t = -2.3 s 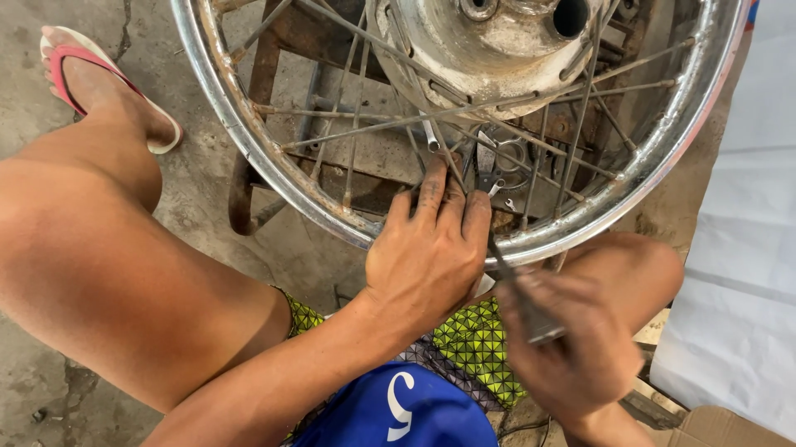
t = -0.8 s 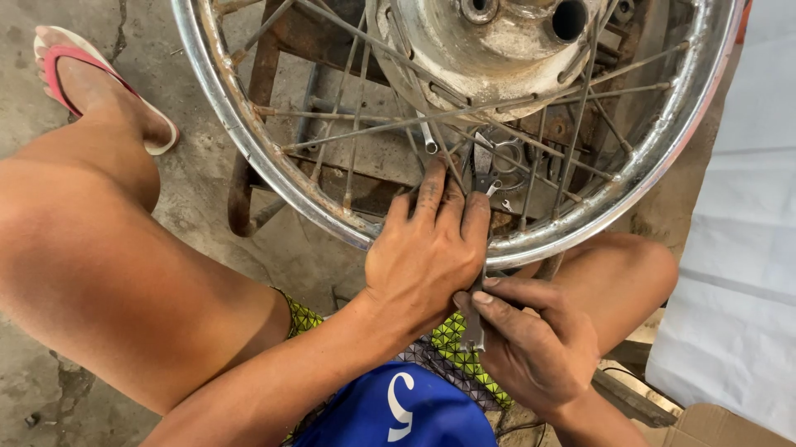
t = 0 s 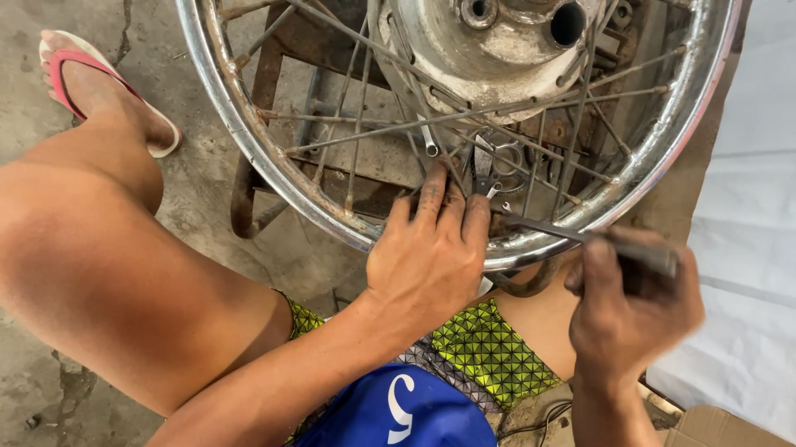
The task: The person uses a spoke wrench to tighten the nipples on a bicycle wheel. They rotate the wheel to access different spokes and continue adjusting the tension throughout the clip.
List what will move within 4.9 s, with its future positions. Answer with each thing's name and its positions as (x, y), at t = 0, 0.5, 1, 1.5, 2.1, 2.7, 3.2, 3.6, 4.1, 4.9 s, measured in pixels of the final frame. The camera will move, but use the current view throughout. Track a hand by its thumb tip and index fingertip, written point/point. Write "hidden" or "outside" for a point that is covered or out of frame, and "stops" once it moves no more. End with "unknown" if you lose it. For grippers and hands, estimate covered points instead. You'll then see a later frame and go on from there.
flat dark metal spoke wrench: (590, 238) (520, 299) (569, 231) (548, 290) (501, 298) (591, 234) (504, 306) (565, 301) (542, 299) (561, 216)
left hand: (476, 228)/(472, 192) (475, 224)/(471, 191) (474, 229)/(472, 191) (472, 222)/(468, 192) (473, 220)/(469, 191) (472, 230)/(469, 194) (473, 225)/(477, 185) (475, 224)/(474, 169) (470, 233)/(471, 176) (473, 225)/(470, 180)
right hand: (593, 245)/(614, 237) (509, 306)/(541, 308) (570, 233)/(590, 232) (540, 300)/(574, 297) (490, 299)/(518, 300) (589, 240)/(607, 232) (500, 308)/(524, 314) (560, 309)/(594, 316) (536, 307)/(569, 308) (569, 219)/(584, 215)

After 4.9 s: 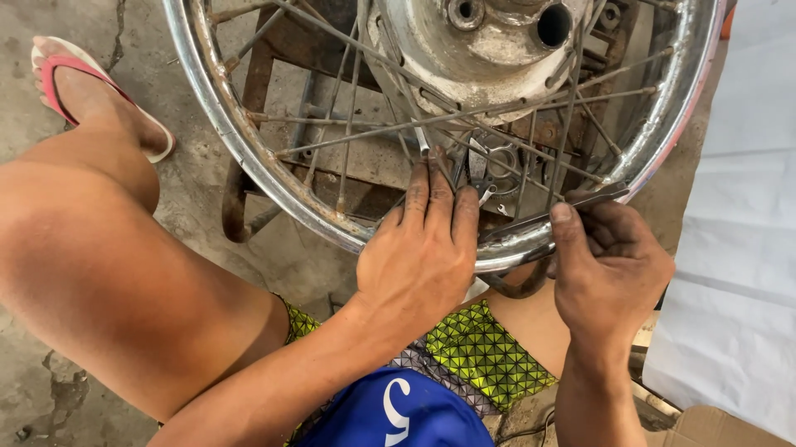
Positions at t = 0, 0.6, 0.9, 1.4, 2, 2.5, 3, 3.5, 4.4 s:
flat dark metal spoke wrench: (553, 214) (545, 290) (494, 306) (579, 238) (498, 298) (560, 232) (545, 274) (570, 277) (558, 233)
right hand: (562, 217)/(576, 213) (535, 297)/(567, 294) (491, 311)/(513, 314) (575, 242)/(596, 236) (494, 303)/(518, 305) (556, 239)/(584, 234) (534, 274)/(565, 266) (567, 279)/(602, 273) (551, 237)/(575, 231)

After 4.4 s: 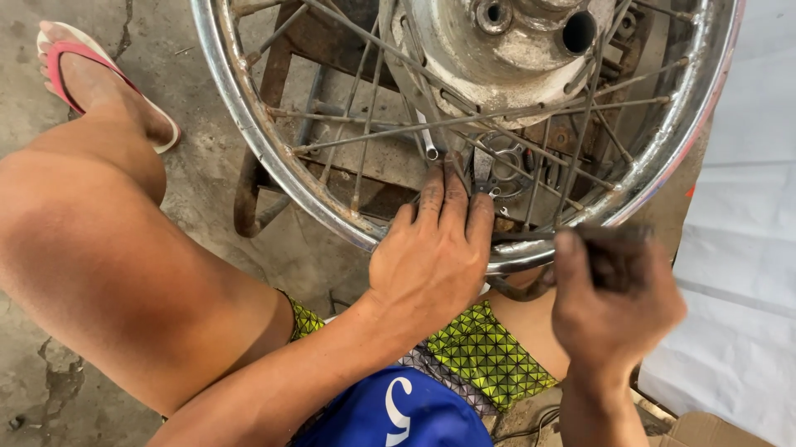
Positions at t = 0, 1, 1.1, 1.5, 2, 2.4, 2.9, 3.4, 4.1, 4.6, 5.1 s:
spoked metal wheel with hub: (485, 55) (485, 55) (485, 56) (484, 54) (486, 57) (490, 53) (518, 39) (523, 26) (580, 32) (510, 14) (519, 10)
flat dark metal spoke wrench: (570, 235) (506, 308) (494, 307) (568, 215) (548, 293) (574, 232) (621, 256) (669, 245) outside (679, 193) (738, 246)
left hand: (475, 226)/(471, 185) (477, 222)/(470, 187) (477, 220)/(469, 187) (477, 225)/(472, 186) (477, 223)/(470, 189) (476, 234)/(482, 185) (423, 137)/(402, 73) (414, 147)/(391, 134) (462, 117)/(463, 90) (591, 174)/(582, 169) (568, 178)/(571, 181)
right hand: (562, 239)/(587, 233) (498, 305)/(521, 311) (489, 300)/(511, 308) (573, 223)/(580, 227) (533, 291)/(561, 288) (582, 233)/(588, 232) (636, 266)/(644, 262) (689, 250)/(694, 242) outside (663, 177)/(654, 185) (756, 247)/(726, 227)

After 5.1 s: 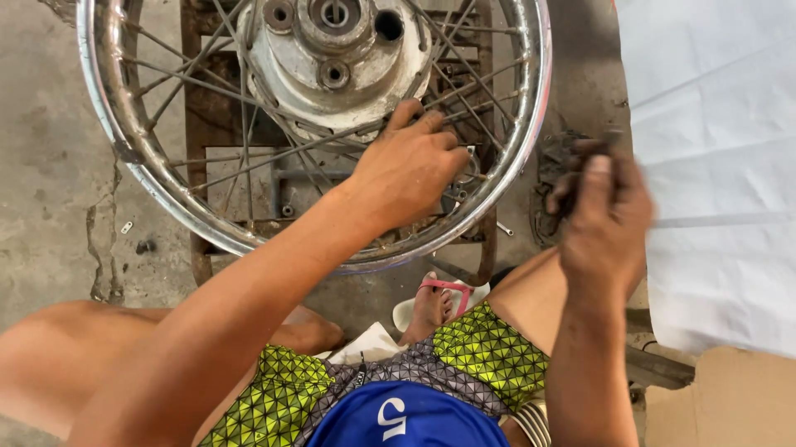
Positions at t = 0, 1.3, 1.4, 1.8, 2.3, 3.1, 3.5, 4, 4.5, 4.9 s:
spoked metal wheel with hub: (326, 65) (319, 67) (316, 68) (317, 69) (313, 76) (315, 68) (316, 71) (313, 75) stops
flat dark metal spoke wrench: (590, 161) (532, 180) (556, 183) (539, 179) (497, 215) (474, 214) (511, 130) (510, 188) (513, 166) (548, 145)
left hand: (442, 165)/(448, 166) (437, 180)/(438, 186) (448, 181)/(449, 179) (452, 178)/(457, 170) (428, 260)/(440, 181) (418, 242)/(428, 197) (421, 244)/(428, 200) (422, 240)/(427, 197) (422, 237)/(425, 197) (427, 216)/(422, 169)
right hand: (601, 155)/(574, 149) (548, 185)/(565, 167) (567, 183)/(586, 169) (549, 180)/(567, 163) (506, 229)/(519, 219) (480, 238)/(490, 228) (534, 120)/(531, 105) (528, 197)/(542, 178) (534, 166)/(536, 149) (574, 143)/(577, 128)

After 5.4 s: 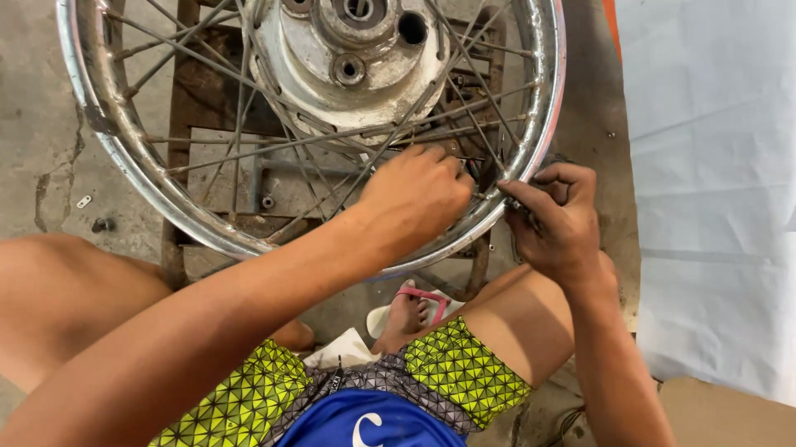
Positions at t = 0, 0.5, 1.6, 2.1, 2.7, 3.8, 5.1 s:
spoked metal wheel with hub: (338, 65) (350, 81) (360, 86) (357, 78) (361, 79) (372, 74) (373, 90)
flat dark metal spoke wrench: (517, 207) (510, 202) (505, 223) (499, 215) (499, 190) (544, 198) (571, 164)
left hand: (452, 186)/(452, 183) (439, 193)/(435, 198) (426, 207)/(430, 204) (438, 194)/(441, 178) (451, 195)/(440, 171) (454, 194)/(444, 164) (464, 211)/(452, 180)
right hand: (505, 201)/(505, 177) (505, 188)/(499, 184) (484, 213)/(490, 201) (493, 208)/(491, 195) (540, 222)/(521, 192) (545, 206)/(563, 186) (565, 163)/(596, 148)

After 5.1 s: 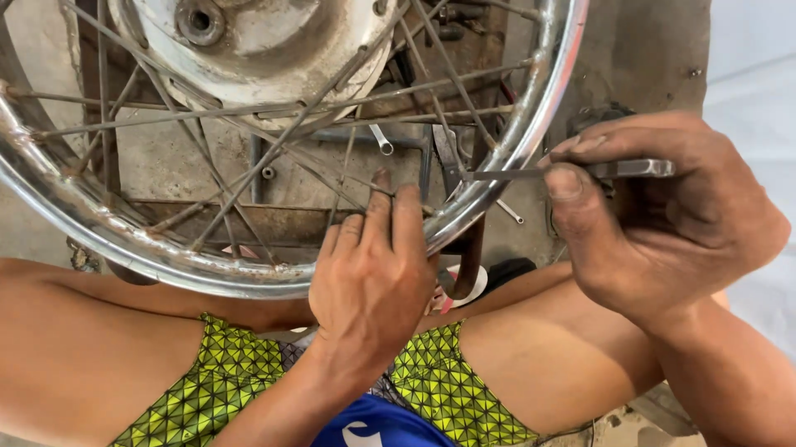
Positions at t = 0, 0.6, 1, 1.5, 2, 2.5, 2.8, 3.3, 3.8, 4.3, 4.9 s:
spoked metal wheel with hub: (267, 62) (273, 62) (280, 55) (263, 50) (266, 46) (271, 59) (277, 64) (277, 66) (279, 66) (268, 67) (275, 63)
flat dark metal spoke wrench: (566, 171) (568, 188) (496, 234) (456, 272) (428, 276) (484, 147) (499, 214) (486, 260) (442, 269) (471, 138) (459, 262)
left hand: (422, 221)/(401, 181) (413, 219)/(396, 170) (404, 220)/(381, 180) (400, 220)/(378, 174) (400, 215)/(381, 175) (399, 210)/(379, 174) (397, 208)/(378, 171) (400, 214)/(383, 174) (398, 210)/(384, 175) (400, 211)/(378, 175) (397, 217)/(381, 173)
right hand: (557, 169)/(607, 148) (557, 186)/(602, 167) (507, 247)/(521, 223) (471, 308)/(469, 286) (436, 328)/(427, 295) (500, 145)/(522, 94) (520, 242)/(533, 203) (509, 317)/(510, 274) (474, 325)/(462, 275) (480, 140)/(491, 89) (484, 313)/(478, 274)

